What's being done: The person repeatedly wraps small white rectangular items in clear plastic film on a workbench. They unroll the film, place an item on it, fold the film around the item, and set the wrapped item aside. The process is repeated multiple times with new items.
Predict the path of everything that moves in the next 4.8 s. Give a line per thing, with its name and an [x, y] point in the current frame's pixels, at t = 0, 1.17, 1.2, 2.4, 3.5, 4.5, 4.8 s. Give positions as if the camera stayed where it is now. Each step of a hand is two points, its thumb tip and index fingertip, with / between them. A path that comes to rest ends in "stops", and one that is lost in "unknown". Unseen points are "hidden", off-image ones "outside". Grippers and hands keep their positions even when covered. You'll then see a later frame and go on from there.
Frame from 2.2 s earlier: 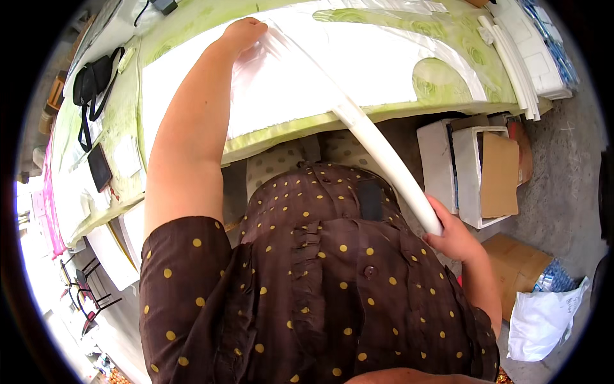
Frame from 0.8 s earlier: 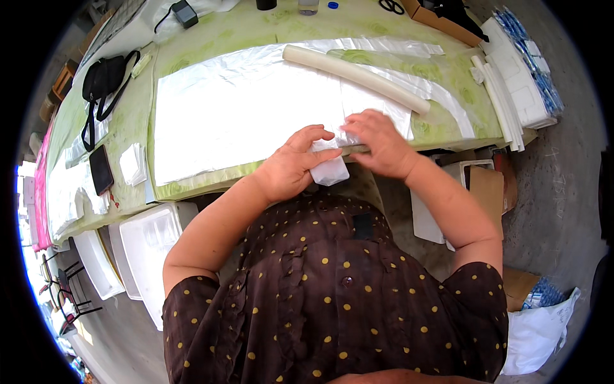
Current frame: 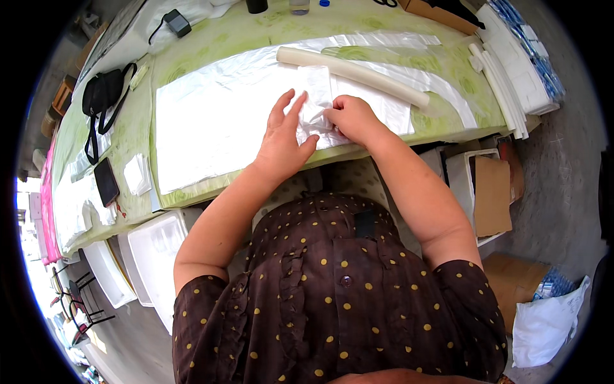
thin white plastic apron: [315, 108] [324, 132] [324, 132] [323, 147] [322, 148] [318, 152] [311, 139]
left hand: [316, 139]/[303, 92] [324, 170]/[309, 155] [324, 168]/[310, 155] [312, 176]/[306, 144] [306, 157]/[317, 127] [301, 162]/[313, 135] [295, 151]/[295, 135]
right hand: [326, 113]/[329, 118] [337, 143]/[338, 132] [337, 143]/[337, 132] [334, 147]/[333, 133] [329, 167]/[315, 153] [336, 156]/[323, 141] [331, 143]/[328, 137]

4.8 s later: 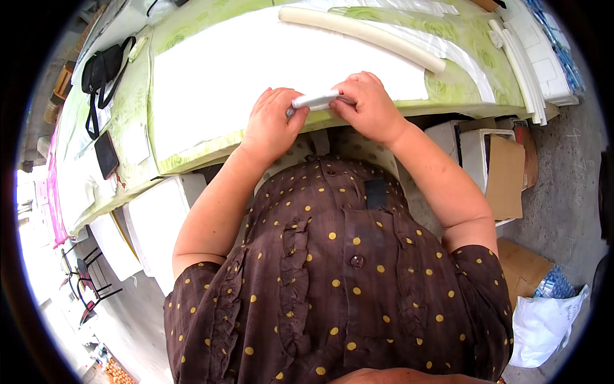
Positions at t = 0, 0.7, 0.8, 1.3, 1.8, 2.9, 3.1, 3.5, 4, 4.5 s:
thin white plastic apron: [316, 99] [318, 88] [318, 86] [289, 141] [288, 143] [138, 134] [116, 145] [129, 138] stops
left hand: [298, 111]/[298, 95] [313, 110]/[317, 78] [312, 109]/[316, 78] [291, 132]/[299, 126] [278, 144]/[275, 125] [153, 134]/[147, 119] [119, 141]/[117, 132] [148, 131]/[125, 125] [151, 137]/[118, 129] [254, 107]/[240, 62]
right hand: [337, 104]/[333, 98] [331, 93]/[330, 71] [331, 95]/[325, 67] [312, 140]/[300, 106] [306, 119]/[306, 107] [295, 127]/[291, 113] [297, 130]/[292, 120] [300, 134]/[293, 126] [322, 116]/[317, 103] [401, 91]/[398, 61]

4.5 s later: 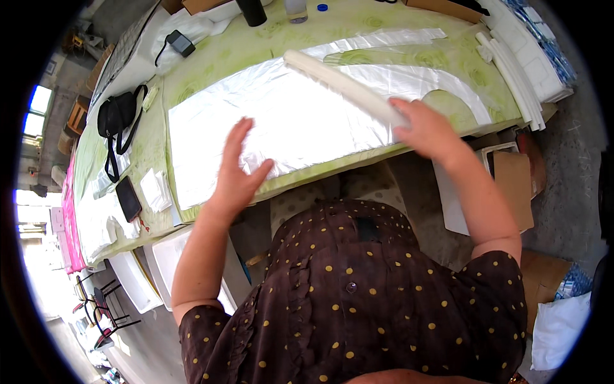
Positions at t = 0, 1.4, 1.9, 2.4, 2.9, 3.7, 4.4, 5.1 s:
long white tube: [349, 89] [321, 130] [321, 130] [321, 130] [321, 130] [313, 131] [280, 141] [275, 141]
thin white plastic apron: [307, 113] [328, 107] [333, 108] [312, 91] [320, 112] [330, 103] [327, 107] [317, 111]
left hand: [265, 162]/[247, 121] [383, 124]/[367, 116] [364, 108]/[356, 105] [278, 69]/[278, 65] [207, 126]/[201, 105] [313, 129]/[317, 114] [288, 149]/[291, 130] [284, 149]/[284, 133]
right hand: [398, 130]/[392, 101] [405, 134]/[401, 124] [400, 113]/[400, 90] [384, 121]/[389, 89] [400, 124]/[398, 111] [335, 150]/[330, 133] [383, 53]/[399, 45] [335, 100]/[334, 80]

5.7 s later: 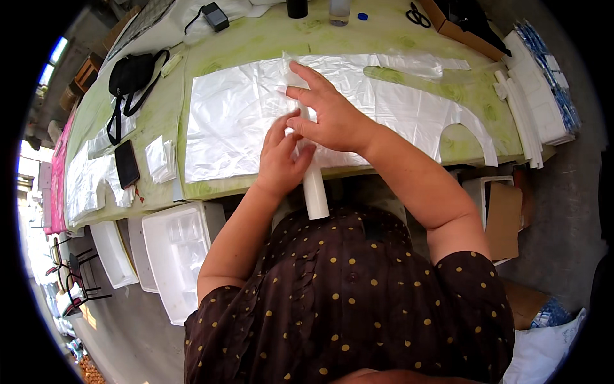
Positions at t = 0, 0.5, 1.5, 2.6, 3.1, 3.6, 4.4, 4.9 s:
long white tube: [305, 137] [309, 135] [303, 137] [227, 137] [189, 136] [310, 126] stops
thin white plastic apron: [296, 110] [298, 117] [294, 118] [227, 118] [192, 117] [297, 98] stops
left hand: [312, 151]/[310, 135] [320, 165]/[310, 128] [273, 127]/[264, 108] [222, 144]/[216, 125] [201, 127]/[179, 116] [286, 93]/[313, 95] [306, 110]/[275, 89] [301, 99]/[262, 79]
right hand: [300, 116]/[292, 86] [304, 133]/[299, 94] [305, 171]/[300, 151] [337, 199]/[334, 194] [354, 196]/[352, 192] [314, 190]/[318, 140] [326, 193]/[335, 144] [327, 190]/[333, 141]

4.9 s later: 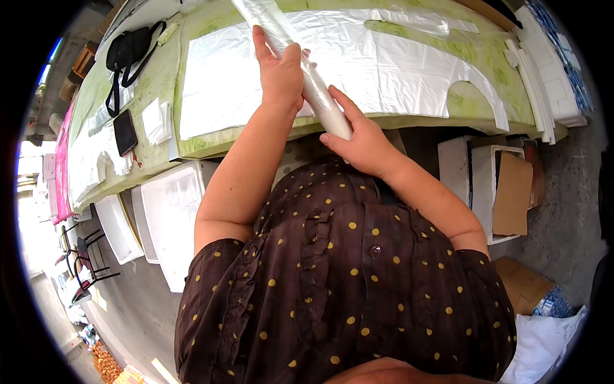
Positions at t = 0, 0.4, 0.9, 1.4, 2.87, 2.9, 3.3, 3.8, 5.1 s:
long white tube: [302, 69] [309, 76] [313, 67] [321, 67] [396, 145] [410, 165] [424, 172] [361, 79] [408, 36]
thin white plastic apron: [293, 55] [300, 66] [303, 57] [308, 51] [328, 70] [327, 69] [337, 71] [345, 101] [347, 84]
left hand: [296, 49]/[256, 34] [290, 38]/[266, 21] [284, 29]/[264, 11] [287, 24]/[267, 5] [286, 28]/[284, 30] [287, 27]/[284, 29] [323, 25]/outside [330, 138]/[357, 101] [343, 117]/[328, 70]
right hand: [325, 140]/[330, 89] [341, 143]/[343, 96] [356, 150]/[354, 98] [365, 153]/[356, 100] [434, 225]/[441, 183] [438, 231]/[444, 193] [442, 234]/[448, 204] [420, 114]/[415, 84] [361, 102]/[366, 102]

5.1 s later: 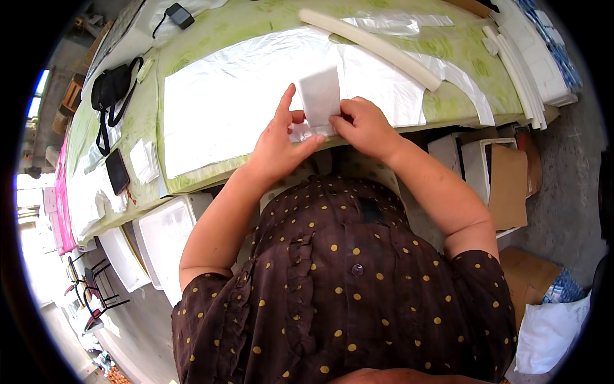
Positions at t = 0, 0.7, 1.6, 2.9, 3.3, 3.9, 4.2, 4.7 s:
thin white plastic apron: [319, 104] [341, 157] [322, 102] [337, 134] [330, 105] [335, 107] [334, 111] [323, 147]
left hand: [315, 141]/[296, 94] [319, 148]/[325, 124] [312, 136]/[302, 109] [313, 139]/[327, 123] [315, 120]/[306, 92] [330, 132]/[325, 99] [328, 127]/[323, 96] [316, 144]/[327, 140]
right hand: [334, 122]/[339, 120] [339, 154]/[324, 135] [325, 116]/[331, 112] [357, 136]/[346, 122] [346, 115]/[349, 94] [344, 116]/[343, 82] [343, 112]/[338, 91] [333, 145]/[325, 119]

